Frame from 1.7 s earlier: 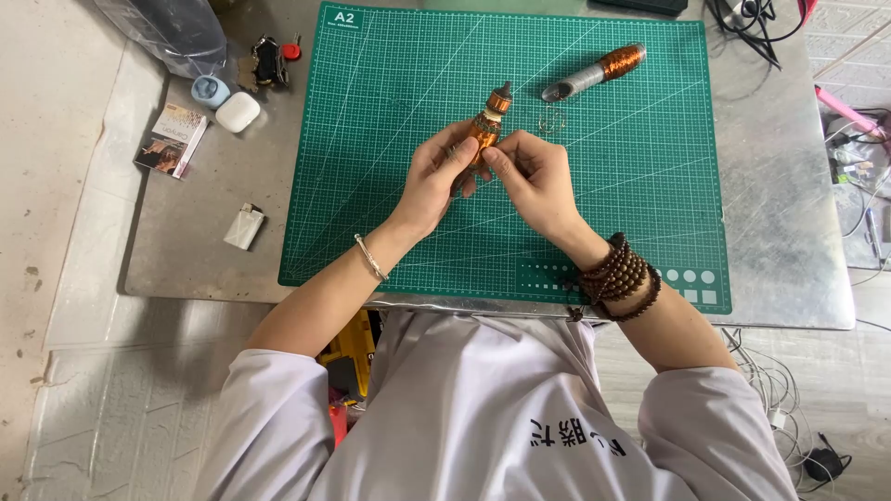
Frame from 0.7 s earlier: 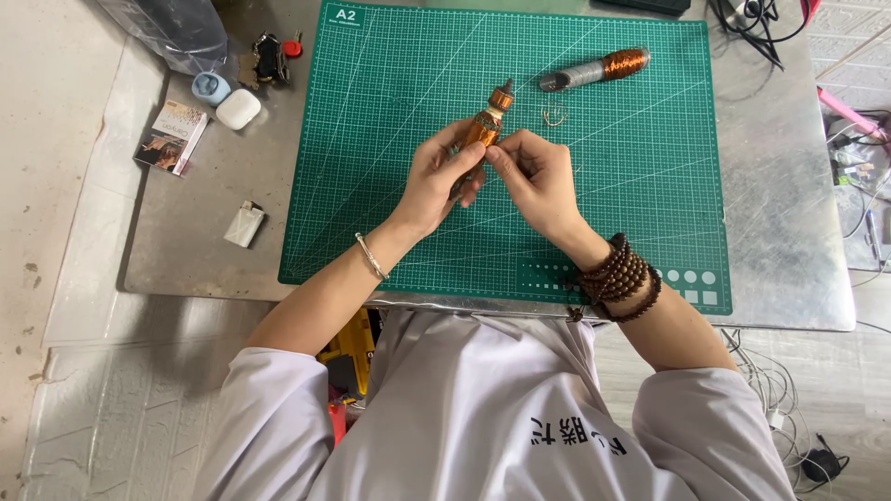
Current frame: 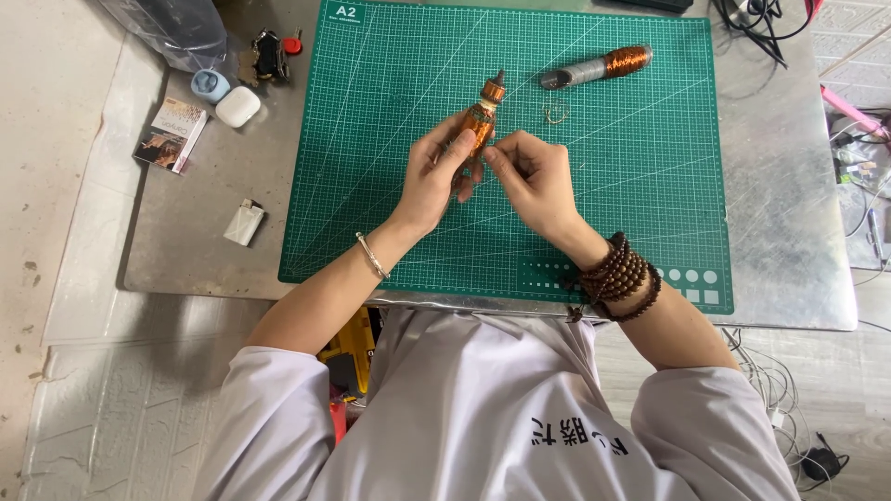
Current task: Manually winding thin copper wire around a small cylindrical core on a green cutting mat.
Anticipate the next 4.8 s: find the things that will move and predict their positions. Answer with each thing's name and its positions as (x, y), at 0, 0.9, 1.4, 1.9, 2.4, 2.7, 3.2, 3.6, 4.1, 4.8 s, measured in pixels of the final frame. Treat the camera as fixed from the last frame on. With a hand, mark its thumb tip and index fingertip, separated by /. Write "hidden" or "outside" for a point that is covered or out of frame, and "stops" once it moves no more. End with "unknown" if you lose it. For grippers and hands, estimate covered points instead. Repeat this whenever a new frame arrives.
copper-wound motor armature: (476, 132) (479, 135) (476, 134) (475, 134) (476, 136) (476, 136) (476, 137) (482, 131) (495, 120) (489, 131)
thin copper wire strand: (553, 117) (554, 116) (553, 117) (551, 117) (551, 117) (551, 117) (552, 118) (556, 117) (517, 124) (547, 122)
left hand: (472, 135)/(484, 111) (469, 131)/(488, 106) (470, 132)/(486, 104) (462, 131)/(483, 104) (462, 130)/(488, 107) (460, 131)/(487, 107) (462, 129)/(488, 106) (470, 128)/(492, 109) (489, 118)/(501, 93) (479, 133)/(492, 107)
right hand: (490, 148)/(488, 163) (488, 149)/(488, 163) (489, 147)/(490, 163) (492, 149)/(492, 161) (491, 147)/(492, 162) (489, 147)/(490, 162) (491, 148)/(490, 162) (493, 142)/(493, 155) (517, 132)/(513, 136) (522, 149)/(527, 160)

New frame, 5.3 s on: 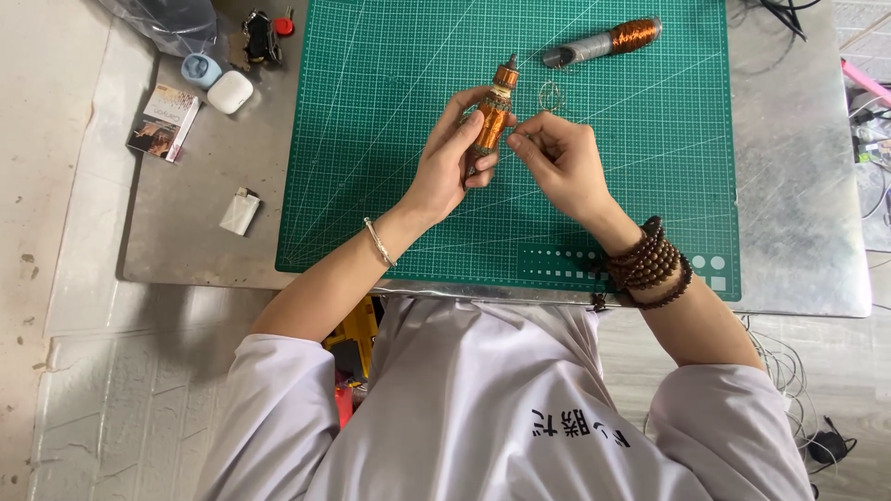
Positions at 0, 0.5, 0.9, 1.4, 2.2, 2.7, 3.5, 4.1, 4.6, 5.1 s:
left hand: (481, 116)/(497, 96) (487, 120)/(501, 102) (485, 119)/(508, 105) (498, 132)/(515, 108) (489, 127)/(504, 103) (482, 123)/(501, 100) (484, 123)/(509, 99) (497, 127)/(509, 96) (486, 121)/(507, 100) (490, 119)/(507, 95)

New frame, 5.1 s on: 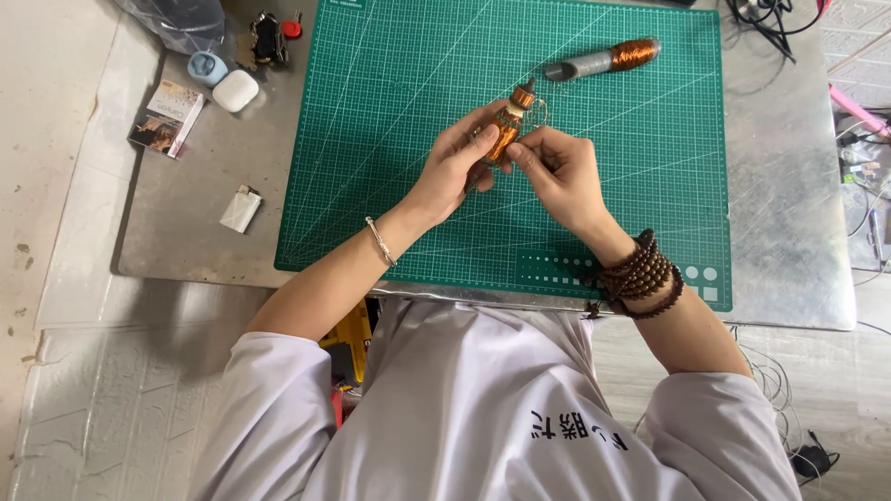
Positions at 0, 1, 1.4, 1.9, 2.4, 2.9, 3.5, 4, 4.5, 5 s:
thin copper wire strand: (536, 111) (530, 117) (532, 120) stops
left hand: (496, 128)/(512, 105) (491, 126)/(513, 107) (494, 129)/(516, 116) (505, 148)/(517, 114) (509, 147)/(520, 119) (494, 153)/(516, 131) (495, 151)/(518, 130) (496, 134)/(519, 125) (487, 127)/(516, 126) (503, 139)/(517, 120)

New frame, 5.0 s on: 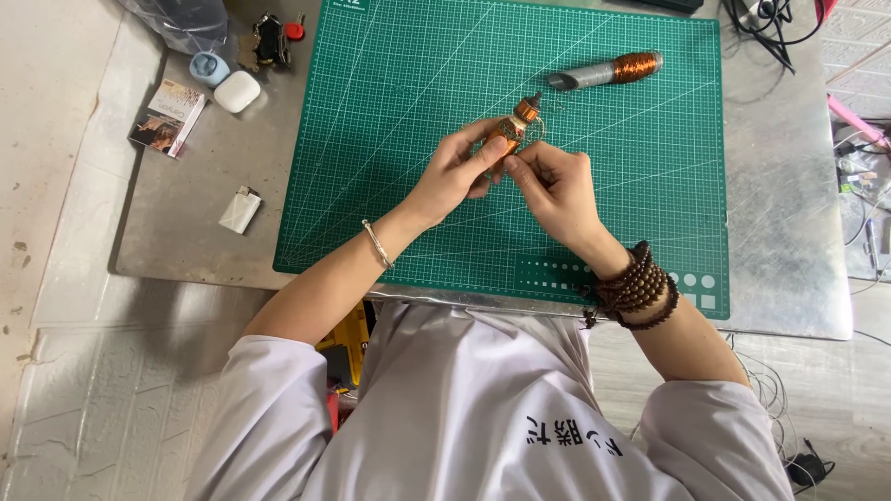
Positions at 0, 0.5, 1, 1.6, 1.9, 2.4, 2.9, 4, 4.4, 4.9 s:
left hand: (504, 145)/(518, 126) (484, 132)/(508, 119) (502, 147)/(511, 115) (495, 140)/(499, 108) (495, 143)/(500, 110) (489, 144)/(507, 112) (490, 144)/(509, 106) (492, 133)/(507, 100) (508, 150)/(514, 110) (506, 143)/(515, 115)
right hand: (509, 157)/(508, 176) (505, 157)/(504, 175) (510, 155)/(506, 173) (506, 161)/(505, 178) (508, 157)/(506, 174) (511, 155)/(506, 174) (513, 153)/(510, 170) (525, 147)/(520, 165) (514, 152)/(512, 170) (510, 151)/(509, 169)

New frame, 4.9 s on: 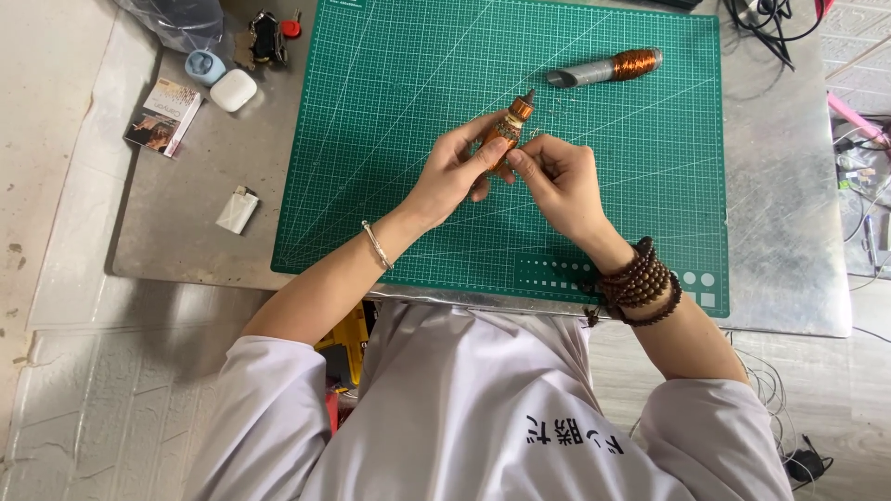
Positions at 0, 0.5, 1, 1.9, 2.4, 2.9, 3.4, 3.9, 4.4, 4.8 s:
copper-wound motor armature: (501, 143) (499, 139) (494, 131) (493, 127) (498, 133) (493, 130) (484, 119) (484, 117) (480, 121) (477, 114)
left hand: (506, 141)/(515, 113) (499, 140)/(511, 110) (494, 135)/(504, 100) (487, 128)/(501, 90) (489, 134)/(510, 97) (486, 127)/(503, 90) (486, 126)/(488, 80) (487, 126)/(490, 83) (477, 118)/(491, 84) (469, 114)/(482, 80)
right hand: (510, 149)/(509, 167) (514, 149)/(512, 167) (510, 156)/(509, 172) (519, 151)/(521, 168) (514, 150)/(517, 167) (514, 152)/(520, 170) (515, 155)/(520, 172) (522, 148)/(524, 165) stops

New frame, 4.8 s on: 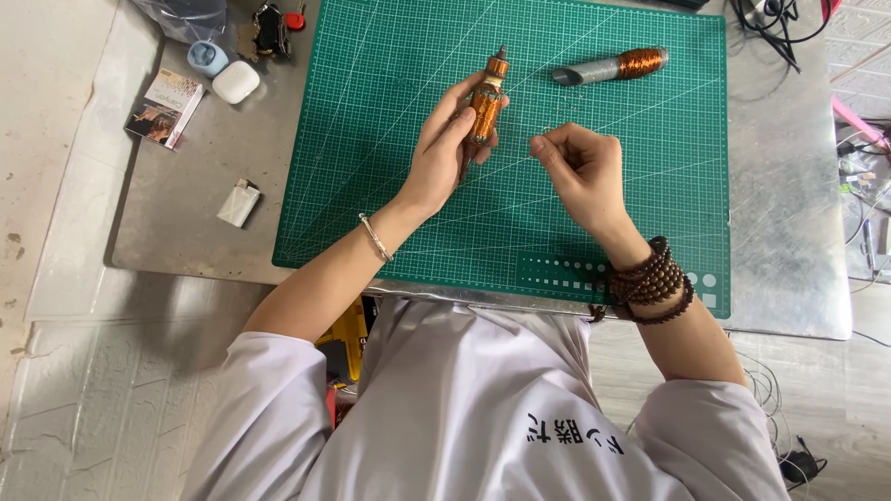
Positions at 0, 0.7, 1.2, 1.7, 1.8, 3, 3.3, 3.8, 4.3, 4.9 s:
copper-wound motor armature: (483, 110) (486, 110) (490, 119) (498, 134) (497, 136) (509, 138) (511, 136) (509, 136) (506, 138) (499, 141)
left hand: (475, 110)/(489, 76) (476, 111)/(490, 73) (477, 113)/(499, 83) (493, 127)/(513, 109) (495, 129)/(513, 108) (505, 145)/(523, 112) (510, 147)/(527, 115) (508, 143)/(520, 110) (494, 137)/(516, 112) (487, 135)/(514, 117)
right hand: (531, 142)/(533, 159) (537, 135)/(538, 154) (524, 144)/(526, 160) (517, 144)/(516, 160) (516, 146)/(515, 162) (513, 143)/(518, 158) (512, 142)/(515, 159) (513, 142)/(512, 146) (510, 141)/(508, 152) (508, 146)/(497, 149)

